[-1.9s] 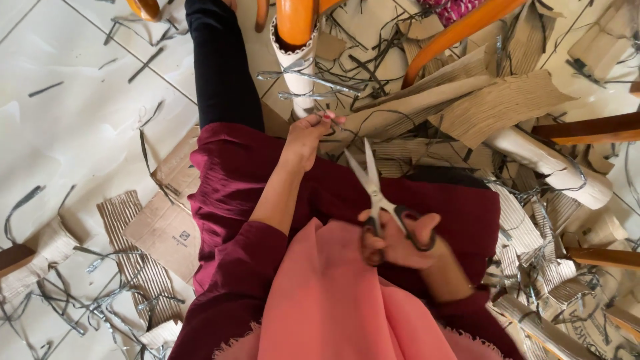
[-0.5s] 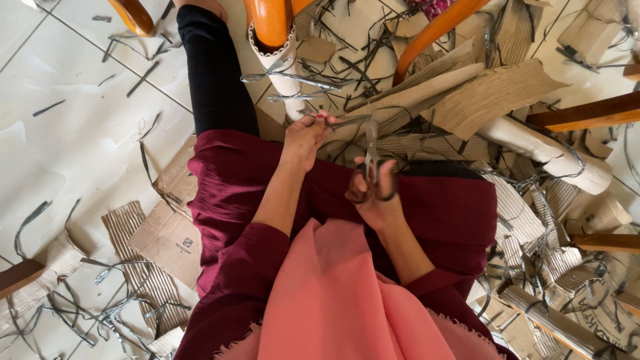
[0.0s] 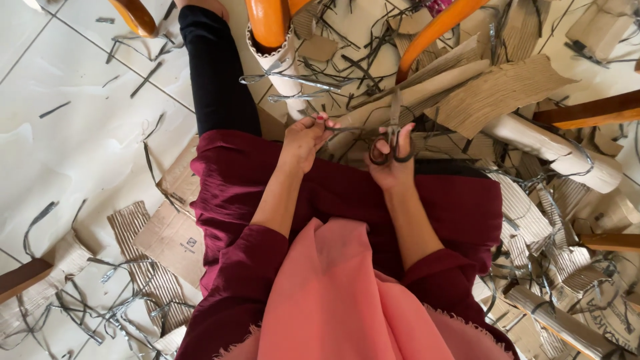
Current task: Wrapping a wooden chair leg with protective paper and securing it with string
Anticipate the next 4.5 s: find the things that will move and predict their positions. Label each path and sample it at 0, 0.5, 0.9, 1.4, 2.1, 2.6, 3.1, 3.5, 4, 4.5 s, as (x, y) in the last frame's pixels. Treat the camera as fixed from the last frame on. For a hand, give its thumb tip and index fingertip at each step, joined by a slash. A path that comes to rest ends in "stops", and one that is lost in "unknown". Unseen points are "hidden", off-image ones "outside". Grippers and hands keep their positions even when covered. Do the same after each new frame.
black-handled scissors: (393, 131) (367, 215) (382, 167) (392, 158) (386, 159) (389, 163) (387, 177) (384, 171) (348, 159) (348, 159)
grey plastic string: (338, 129) (340, 127) (339, 128) (338, 129) (335, 134) (334, 135) (332, 135) (329, 133) (325, 134) (322, 121)
left hand: (323, 114)/(327, 115) (327, 111)/(330, 111) (325, 110)/(328, 111) (323, 113)/(326, 114) (324, 114)/(327, 113) (323, 113)/(326, 115) (323, 115)/(325, 118) (326, 117)/(330, 117) (324, 120)/(330, 119) (322, 132)/(324, 135)
right hand: (415, 124)/(382, 127) (399, 227)/(344, 237) (413, 170)/(353, 180) (422, 161)/(371, 169) (409, 164)/(361, 171) (399, 163)/(369, 175) (364, 171)/(373, 182) (395, 181)/(381, 162) (366, 130)/(359, 117) (321, 113)/(325, 106)

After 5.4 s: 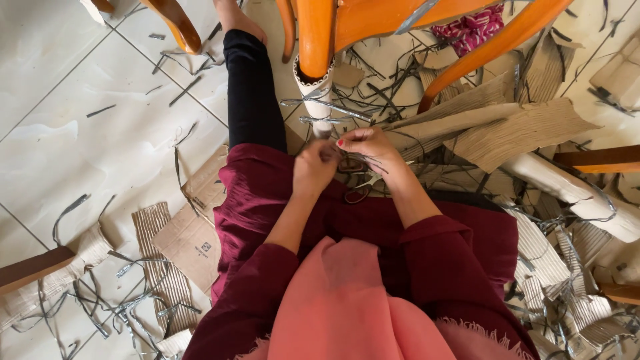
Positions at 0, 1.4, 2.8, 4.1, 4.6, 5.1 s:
left hand: (339, 156)/(334, 146) (327, 141)/(335, 137) (332, 144)/(332, 137) (324, 151)/(326, 150) (321, 160)/(324, 164) (326, 163)/(325, 164)

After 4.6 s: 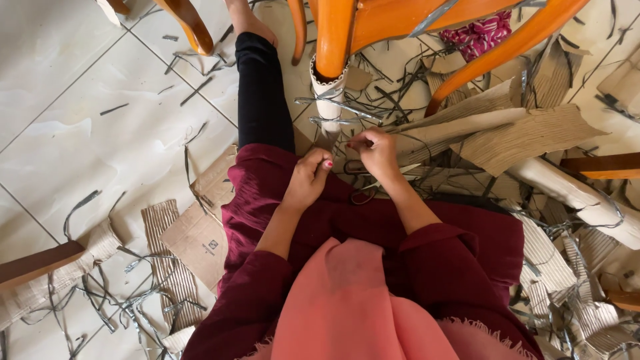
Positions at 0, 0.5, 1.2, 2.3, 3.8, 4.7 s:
grey plastic string: (341, 151) (343, 152) (338, 153) (332, 142) (339, 142) (338, 135)
left hand: (330, 161)/(332, 164) (334, 163)/(333, 164) (318, 158)/(326, 164) (303, 162)/(311, 165) (337, 130)/(332, 128) (340, 138)/(334, 129)
right hand: (347, 144)/(349, 142) (350, 146)/(352, 141) (360, 136)/(355, 145) (344, 124)/(343, 126) (346, 143)/(345, 149) (344, 140)/(346, 131)

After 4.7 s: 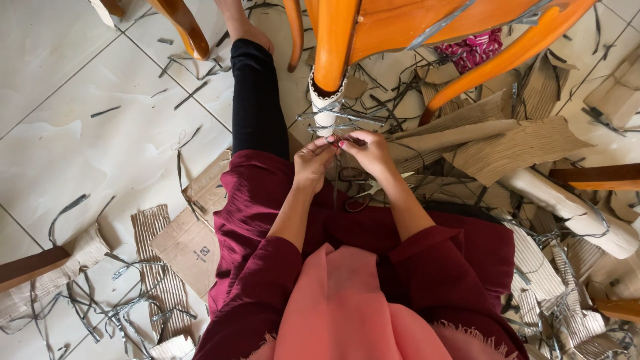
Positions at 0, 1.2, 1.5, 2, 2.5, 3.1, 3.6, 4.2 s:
left hand: (338, 145)/(332, 136) (331, 146)/(330, 145) (330, 146)/(332, 145) (329, 149)/(329, 150) (325, 147)/(325, 147) (332, 145)/(332, 140) (326, 147)/(326, 144) (312, 141)/(320, 145)
right hand: (342, 147)/(344, 139) (331, 146)/(331, 141) (334, 146)/(333, 139) (337, 146)/(335, 138) (341, 141)/(348, 135) (344, 143)/(345, 133) (333, 148)/(338, 132) (353, 139)/(351, 131)

